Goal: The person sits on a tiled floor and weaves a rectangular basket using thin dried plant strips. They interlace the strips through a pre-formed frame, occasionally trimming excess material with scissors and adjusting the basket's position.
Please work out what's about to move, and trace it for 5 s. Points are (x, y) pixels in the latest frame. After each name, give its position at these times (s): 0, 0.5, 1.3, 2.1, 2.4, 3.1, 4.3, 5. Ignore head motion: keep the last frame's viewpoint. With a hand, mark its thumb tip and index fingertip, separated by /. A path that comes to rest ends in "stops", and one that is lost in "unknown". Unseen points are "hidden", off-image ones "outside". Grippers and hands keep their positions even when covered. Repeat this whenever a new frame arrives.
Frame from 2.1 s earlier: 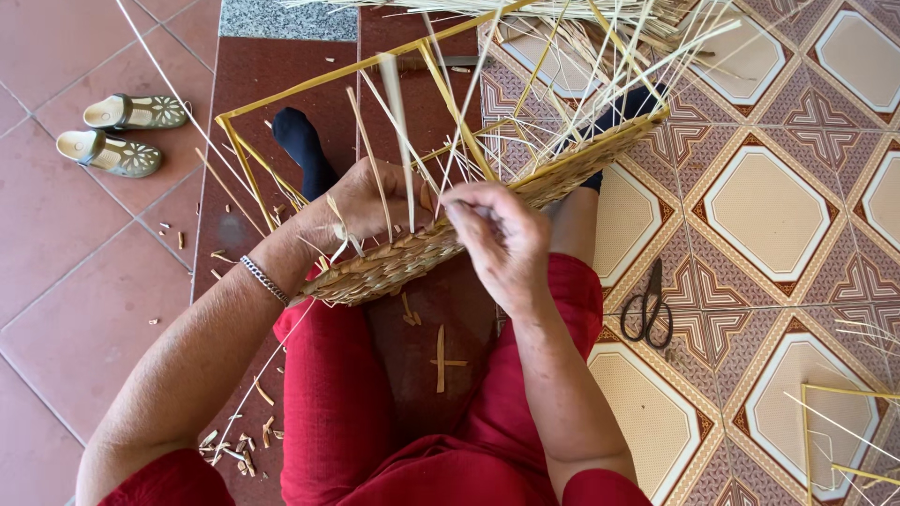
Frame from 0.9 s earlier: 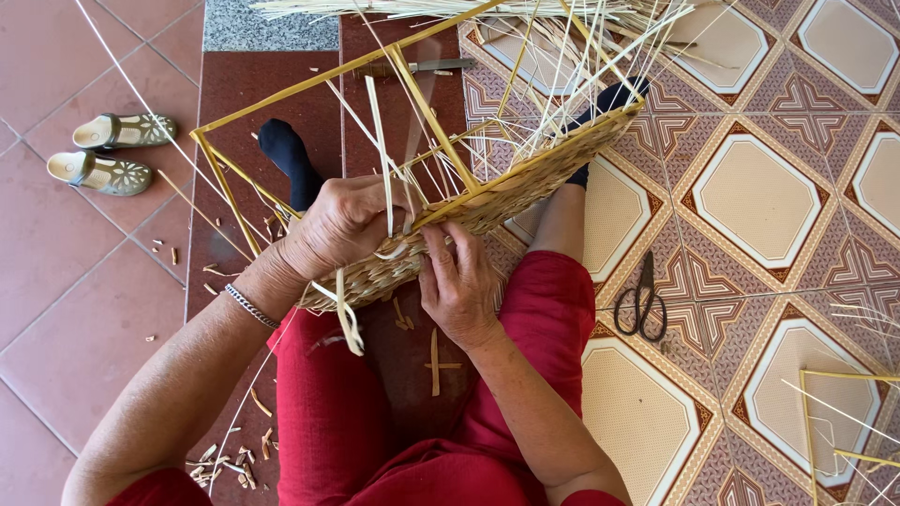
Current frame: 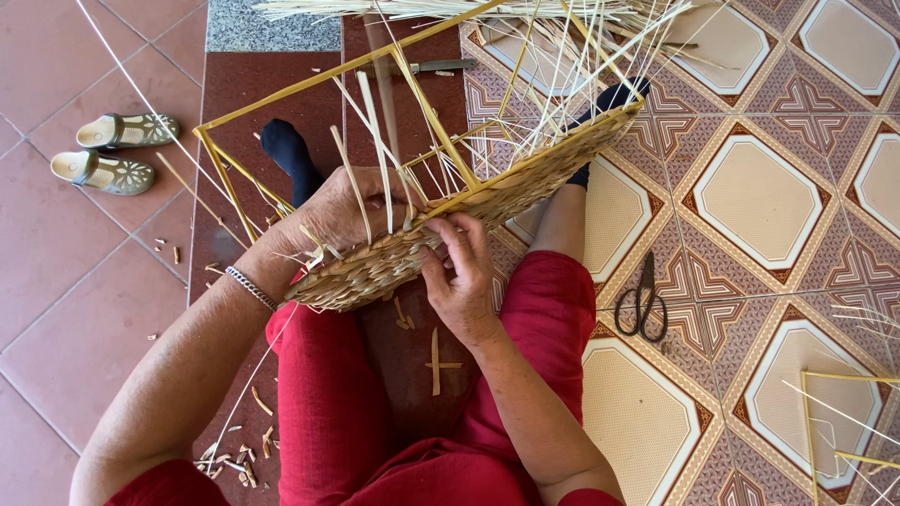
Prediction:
woven basket with yellow frame: (453, 208) (450, 207) (451, 207) (442, 197) (437, 193) (447, 212) hidden (419, 214)
flat tan strip offcut: (435, 361) (435, 361) (435, 361) (435, 361) (435, 361) (435, 361) (435, 361) (435, 319)
short thin tan offcut: (446, 365) (446, 365) (446, 365) (446, 365) (446, 365) (446, 365) (446, 365) (441, 319)
left hand: (411, 216)/(419, 205) (411, 226)/(420, 207) (413, 199)/(416, 199) (430, 194)/(429, 178) (431, 220)/(439, 180) (271, 281)/(253, 264) unknown
right hand: (418, 247)/(428, 220) (426, 240)/(431, 216) (442, 246)/(446, 250) (442, 198)/(448, 181) (440, 203)/(449, 190) (478, 196)/(494, 153) (481, 320)/(487, 316) (475, 323)/(481, 321)

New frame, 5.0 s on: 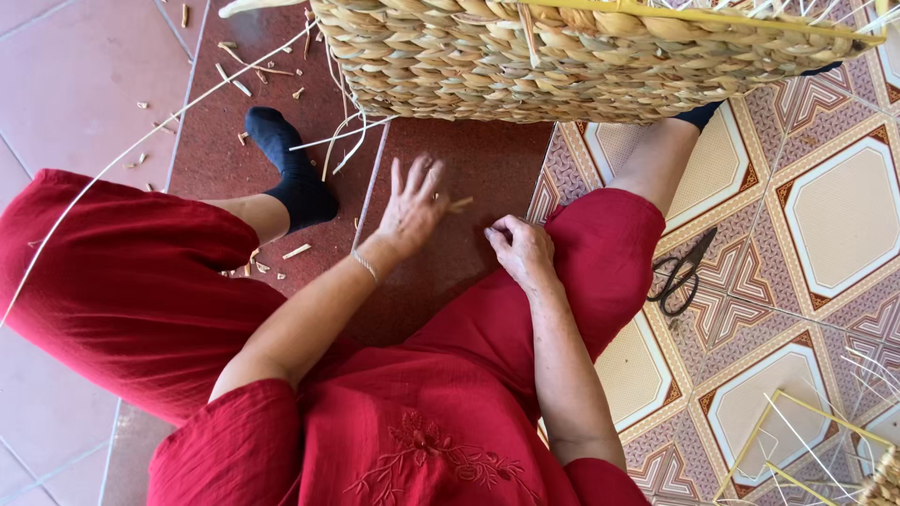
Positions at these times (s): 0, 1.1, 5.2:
left hand: (438, 216)/(438, 205) (414, 190)/(416, 165) unknown
right hand: (489, 230)/(495, 230) (466, 223)/(471, 220) (775, 244)/(775, 241)

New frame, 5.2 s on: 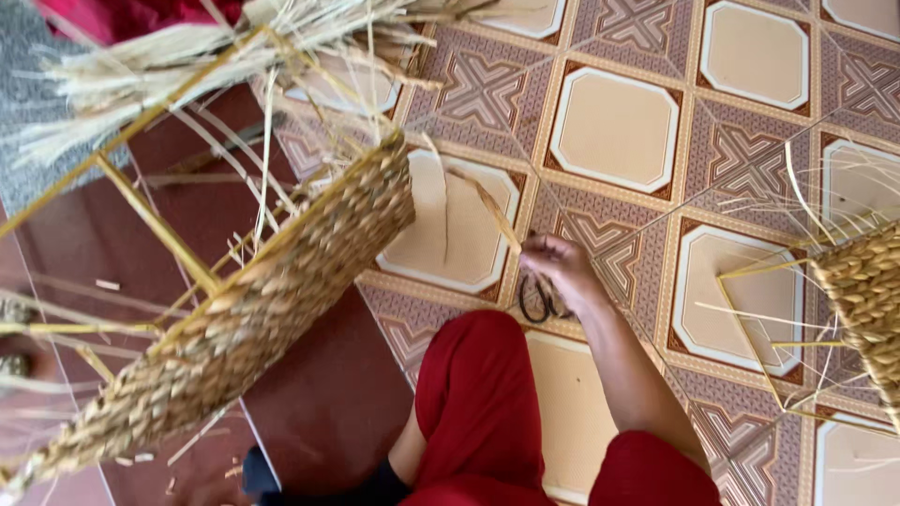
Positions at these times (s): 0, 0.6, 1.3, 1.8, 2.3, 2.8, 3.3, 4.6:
long tan plant strip: (509, 235) (346, 407) outside outside outside outside outside (291, 413)
right hand: (523, 262)/(522, 258) outside/(360, 495) (267, 467)/(260, 461) (240, 494)/(234, 494) (230, 500)/(220, 503) (274, 459)/(263, 464) (267, 466)/(259, 464) (535, 279)/(523, 278)

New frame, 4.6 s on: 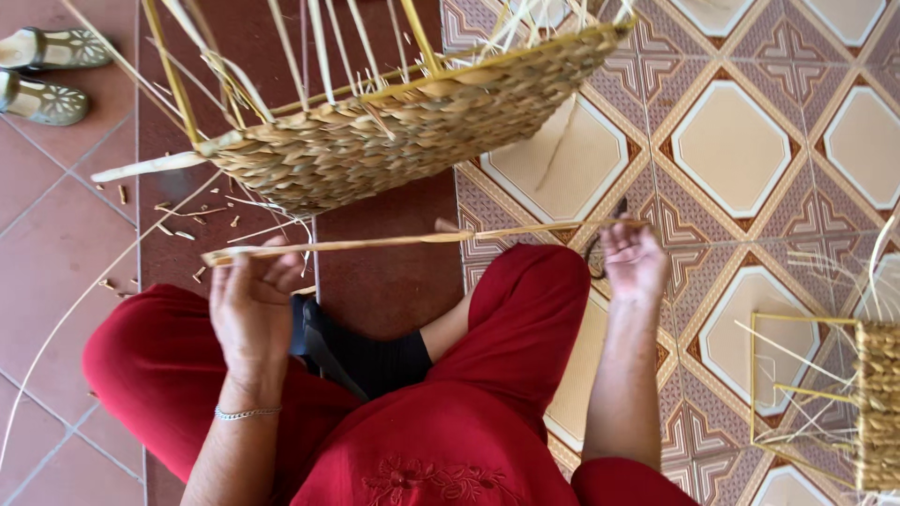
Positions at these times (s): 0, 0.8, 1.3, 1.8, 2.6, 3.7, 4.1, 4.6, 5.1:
woven basket with yellow frame: (408, 105) (408, 105) (408, 105) (408, 105) (408, 105) (408, 105) (425, 122) (445, 128) (443, 133)
long tan plant strip: (415, 239) (393, 246) (352, 267) (379, 292) (447, 278) (467, 263) (431, 256) (414, 283) (404, 289)
left hand: (236, 259)/(243, 248) (94, 301)/(121, 280) (307, 279)/(299, 266) (313, 332)/(302, 315) (305, 357)/(303, 333) (422, 319)/(423, 308) (350, 131)/(357, 133) (358, 148)/(363, 148) (373, 152)/(369, 160)
right hand: (649, 226)/(641, 221) (786, 238)/(788, 233) (495, 272)/(482, 270) (428, 247)/(415, 241) (533, 184)/(528, 178) (483, 183)/(478, 177) (428, 170)/(424, 173) (399, 197)/(379, 188) (390, 179)/(382, 178)

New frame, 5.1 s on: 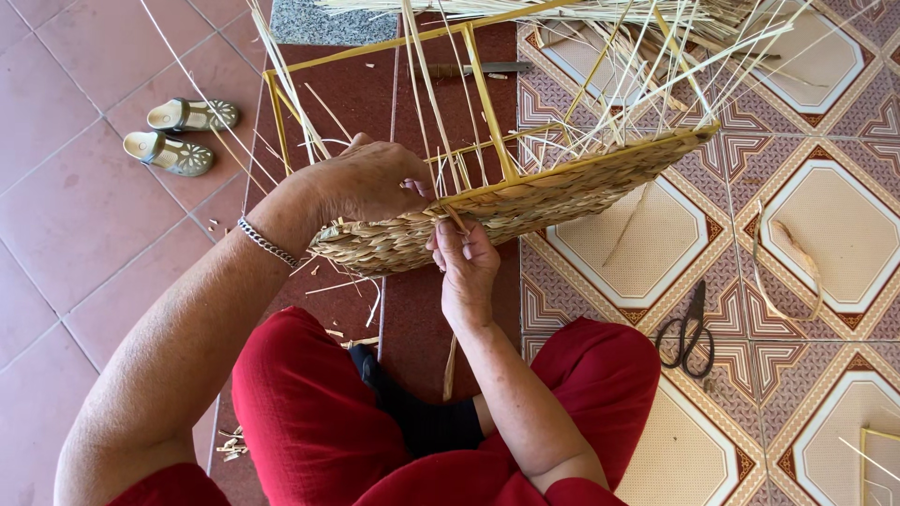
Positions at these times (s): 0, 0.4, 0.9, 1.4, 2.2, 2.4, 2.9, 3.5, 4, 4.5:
woven basket with yellow frame: (499, 187) (496, 188) (496, 188) (497, 185) (490, 187) (491, 186) (483, 185) (482, 186) (479, 188) (487, 184)
long tan plant strip: (453, 337) (452, 347) (450, 351) (451, 333) (463, 300) (486, 302) (643, 297) (489, 341) (462, 331) (442, 289)
left hand: (431, 204)/(427, 211) (424, 199)/(431, 206) (424, 205)/(432, 201) (424, 195)/(426, 198) (427, 199)/(420, 157) (427, 198)/(421, 155) (434, 194)/(434, 193) (433, 200)/(428, 184) (434, 206)/(433, 164) (435, 202)/(441, 188)
right hand: (445, 229)/(438, 227) (438, 219)/(440, 218) (434, 216)/(436, 216) (435, 219)/(433, 214) (442, 233)/(445, 227) (477, 278)/(475, 265) (748, 407)/(787, 361) (507, 304)/(512, 335) (479, 237)/(482, 281) (443, 212)/(453, 197)

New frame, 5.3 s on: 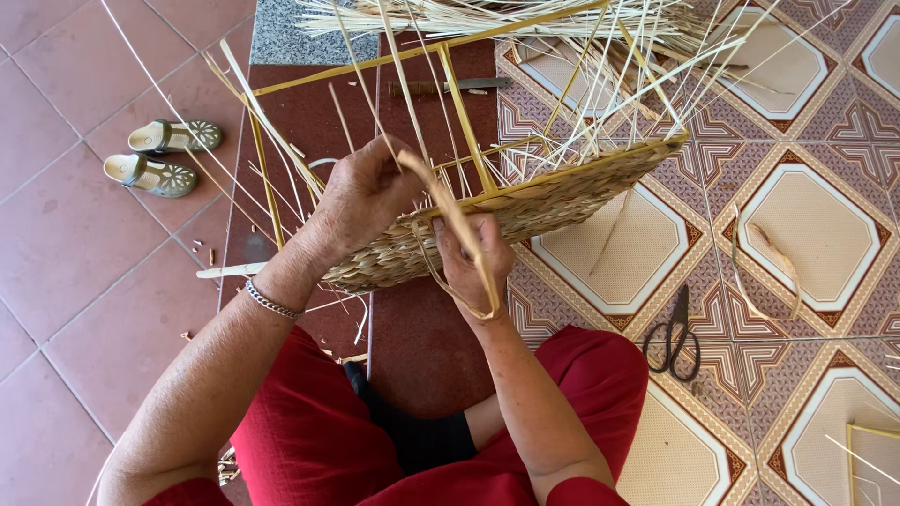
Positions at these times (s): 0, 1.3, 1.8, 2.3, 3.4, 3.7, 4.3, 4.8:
long tan plant strip: (481, 274) (438, 286) (438, 283) (429, 282) (479, 276) (453, 259) (447, 275) (476, 272)
left hand: (418, 177)/(420, 171) (428, 195)/(431, 187) (424, 205)/(424, 199) (424, 208)/(425, 195) (419, 202)/(418, 159) (420, 200)/(423, 181) (410, 219)/(423, 177) (418, 208)/(417, 207)
right hand: (439, 224)/(452, 225) (436, 219)/(447, 213) (432, 221)/(445, 219) (430, 225)/(443, 221) (523, 331)/(522, 333) (463, 276)/(470, 256) (459, 235)/(466, 236) (497, 298)/(501, 281)

